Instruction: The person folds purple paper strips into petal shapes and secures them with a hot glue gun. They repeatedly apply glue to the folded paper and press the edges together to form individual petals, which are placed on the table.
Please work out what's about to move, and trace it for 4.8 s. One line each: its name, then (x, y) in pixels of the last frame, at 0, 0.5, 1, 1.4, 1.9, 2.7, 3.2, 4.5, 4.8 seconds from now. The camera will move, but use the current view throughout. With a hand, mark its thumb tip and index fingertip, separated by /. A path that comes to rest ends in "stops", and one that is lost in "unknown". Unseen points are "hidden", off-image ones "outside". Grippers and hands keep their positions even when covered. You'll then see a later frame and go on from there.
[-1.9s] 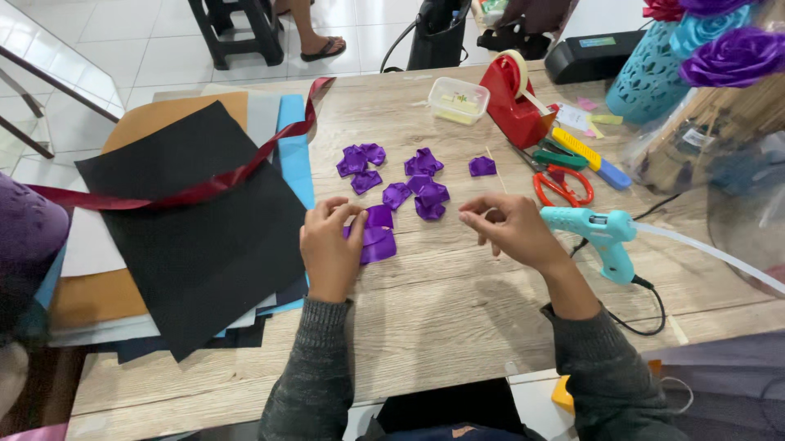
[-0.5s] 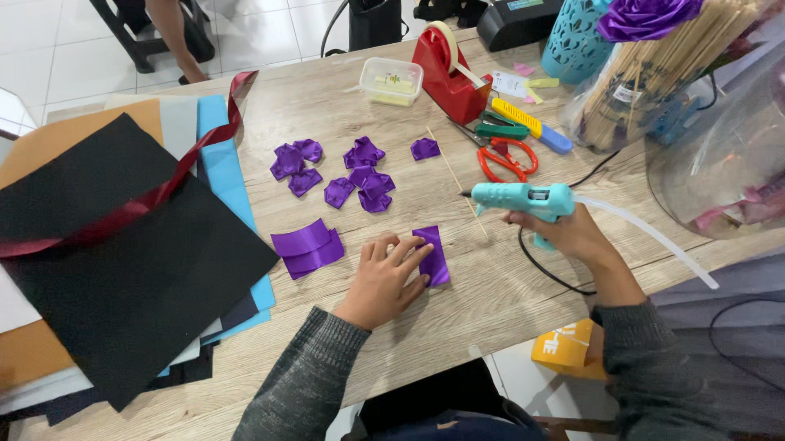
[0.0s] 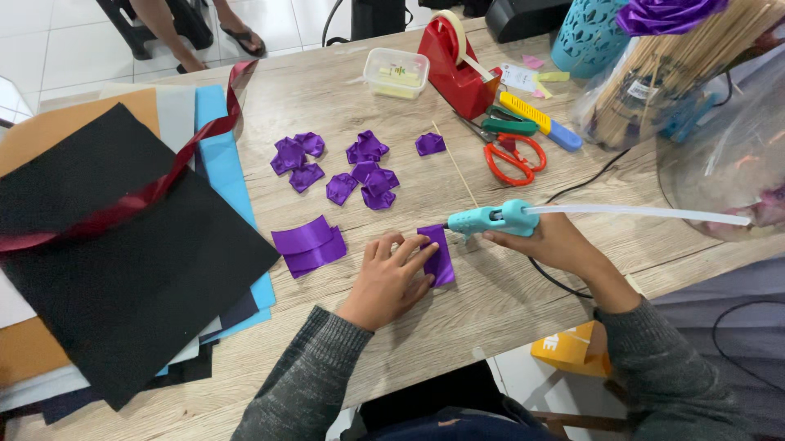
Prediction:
turquoise hot glue gun: (505, 220) (501, 219) (506, 223) (514, 253) (513, 254) (552, 205) stops
left hand: (429, 279)/(435, 248) (429, 277)/(435, 246) (429, 278)/(434, 246) (430, 275)/(433, 244) (428, 275)/(433, 245) (430, 273)/(424, 255) (430, 277)/(418, 250) (430, 279)/(421, 237) (430, 277)/(426, 240)
right hand: (488, 240)/(502, 236) (480, 239)/(499, 237) (491, 247)/(505, 239) (504, 279)/(513, 269) (505, 280)/(510, 268) (575, 261)/(600, 237) (442, 240)/(436, 230) (441, 244)/(434, 242) (440, 247)/(431, 246)

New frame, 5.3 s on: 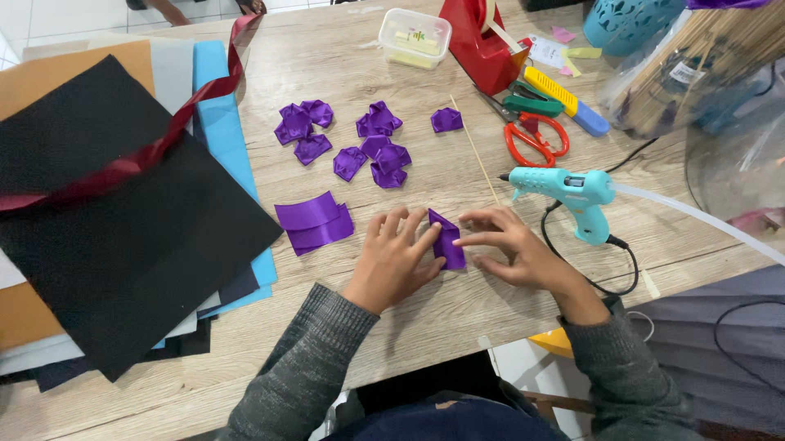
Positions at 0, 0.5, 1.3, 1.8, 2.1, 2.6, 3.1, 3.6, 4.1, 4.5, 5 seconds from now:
turquoise hot glue gun: (578, 195) (578, 195) (578, 195) (578, 195) (578, 195) (578, 195) (565, 190) (514, 223) (506, 221) (511, 219) (506, 231)
purple satin strip: (446, 241) (446, 240) (441, 238) (438, 228) (432, 239) (430, 230) (442, 240) (439, 232) stops
left hand: (438, 261)/(437, 226) (441, 263)/(436, 227) (441, 248)/(432, 230) (424, 233)/(424, 227) (417, 238)/(410, 227) (420, 238)/(424, 228) (426, 239)/(442, 225) (432, 240)/(432, 222) stops
right hand: (469, 259)/(455, 243) (457, 254)/(459, 250) (447, 248)/(454, 243) (444, 257)/(458, 227) (453, 228)/(442, 207) (546, 283)/(567, 279) (547, 206)/(556, 199) (501, 242)/(512, 242) (495, 240)/(512, 247) (497, 238)/(517, 248) (495, 251)/(519, 258)

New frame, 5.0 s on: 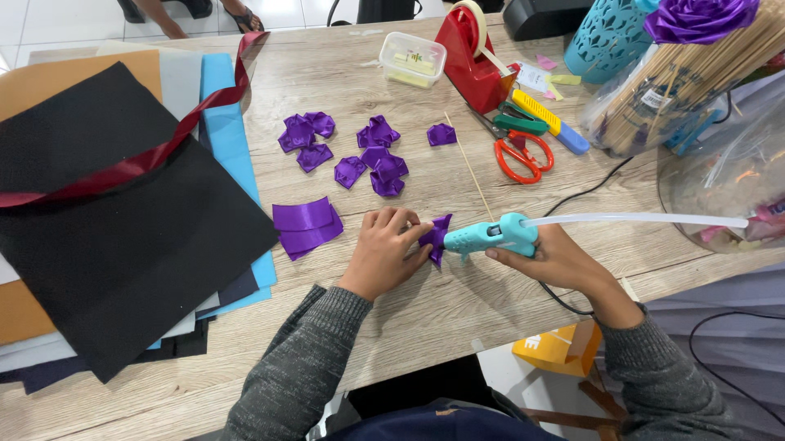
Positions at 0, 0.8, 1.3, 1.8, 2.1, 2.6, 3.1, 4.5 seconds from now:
turquoise hot glue gun: (502, 235) (559, 198) stops
right hand: (491, 254)/(513, 261) (549, 244)/(578, 193) (443, 225)/(444, 215) (444, 228)/(444, 224) (445, 233)/(439, 229) (456, 239)/(444, 239) (443, 277)/(441, 264) (443, 228)/(437, 222)

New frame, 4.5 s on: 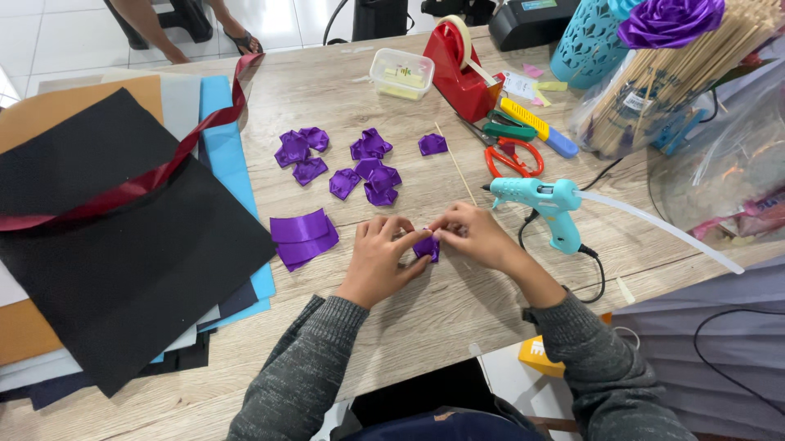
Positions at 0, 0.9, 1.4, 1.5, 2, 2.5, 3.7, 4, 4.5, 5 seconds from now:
turquoise hot glue gun: (548, 201) (548, 201) (548, 201) (548, 201) (548, 201) (548, 201) (548, 201) (542, 200) (438, 258) (353, 299)
purple satin strip: (427, 246) (411, 220) (409, 223) (409, 221) (409, 225) (383, 170) (418, 188) stops
purple satin strip: (299, 228) (299, 228) (299, 228) (299, 228) (299, 228) (310, 226) (424, 253) (421, 270) (324, 333) (279, 376)
left hand: (429, 259)/(427, 235) (402, 229)/(385, 200) (401, 232)/(379, 202) (401, 231)/(379, 200) (398, 234)/(381, 212) (308, 232)/(304, 212) (423, 251)/(426, 247) (418, 284)/(423, 260) (328, 350)/(320, 323) (287, 389)/(274, 366)
right hand: (437, 235)/(431, 229) (424, 226)/(422, 220) (423, 227)/(424, 226) (423, 226)/(424, 225) (424, 227)/(424, 225) (385, 162)/(391, 154) (554, 266)/(596, 271) (528, 217)/(532, 207) (428, 285)/(423, 278) (349, 324)/(366, 313)

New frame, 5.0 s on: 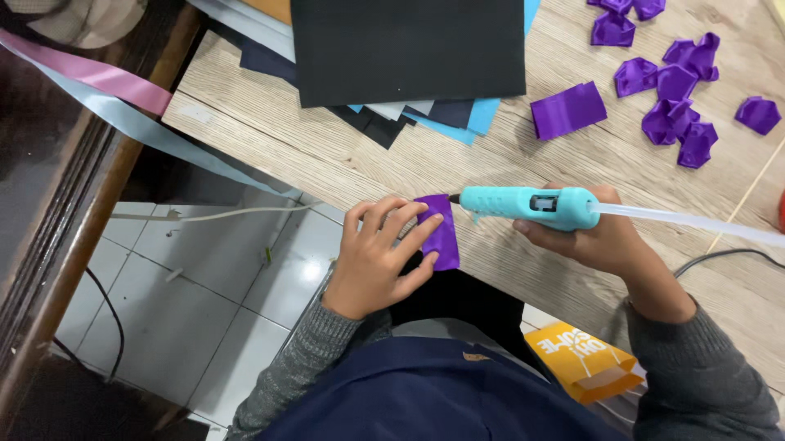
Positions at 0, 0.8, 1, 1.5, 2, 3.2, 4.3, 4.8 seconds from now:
turquoise hot glue gun: (540, 206) (493, 215) (494, 215) (537, 220) (532, 229) (658, 222) outside outside
purple satin strip: (438, 232) (413, 250) (415, 250) (411, 226) (410, 222) (431, 221) (644, 203) (643, 215)
left hand: (436, 248)/(439, 220) (418, 268)/(415, 238) (420, 268)/(417, 240) (417, 245)/(408, 215) (418, 241)/(408, 213) (427, 241)/(426, 210) (606, 217)/(621, 195) (615, 227)/(624, 200)
right hand: (519, 228)/(545, 227) (489, 239)/(514, 237) (490, 240)/(514, 238) (528, 252)/(540, 244) (523, 256)/(557, 247) (633, 243)/(612, 235) (697, 245)/(695, 235) (641, 205)/(642, 196)

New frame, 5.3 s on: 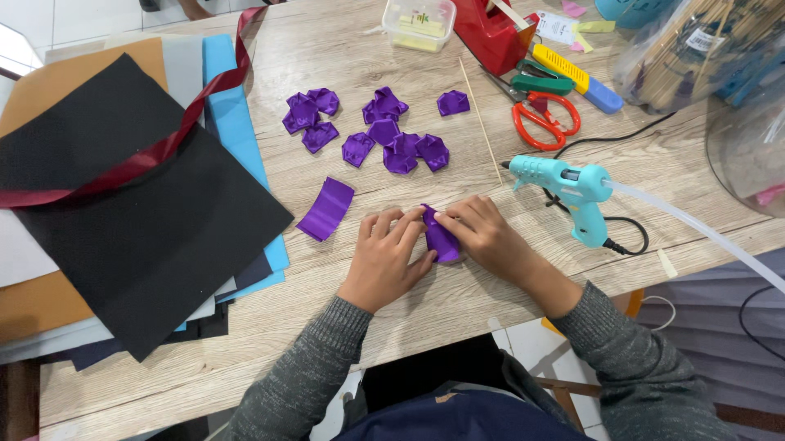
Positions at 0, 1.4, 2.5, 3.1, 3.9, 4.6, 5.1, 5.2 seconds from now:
turquoise hot glue gun: (573, 187) (573, 187) (573, 187) (573, 187) (516, 219) (493, 220) (498, 222) (500, 226)
purple satin strip: (442, 235) (434, 235) (437, 220) (435, 234) stops
left hand: (433, 252)/(423, 231) (432, 255)/(425, 220) (419, 222)/(415, 215) (431, 245)/(433, 225) (430, 244)/(427, 230) stops
right hand: (447, 224)/(438, 220) (441, 244)/(449, 240) (445, 238)/(446, 214) (470, 229)/(460, 212) (502, 238)/(516, 233) (480, 238)/(505, 243) (484, 241)/(508, 250) (486, 247)/(508, 257)

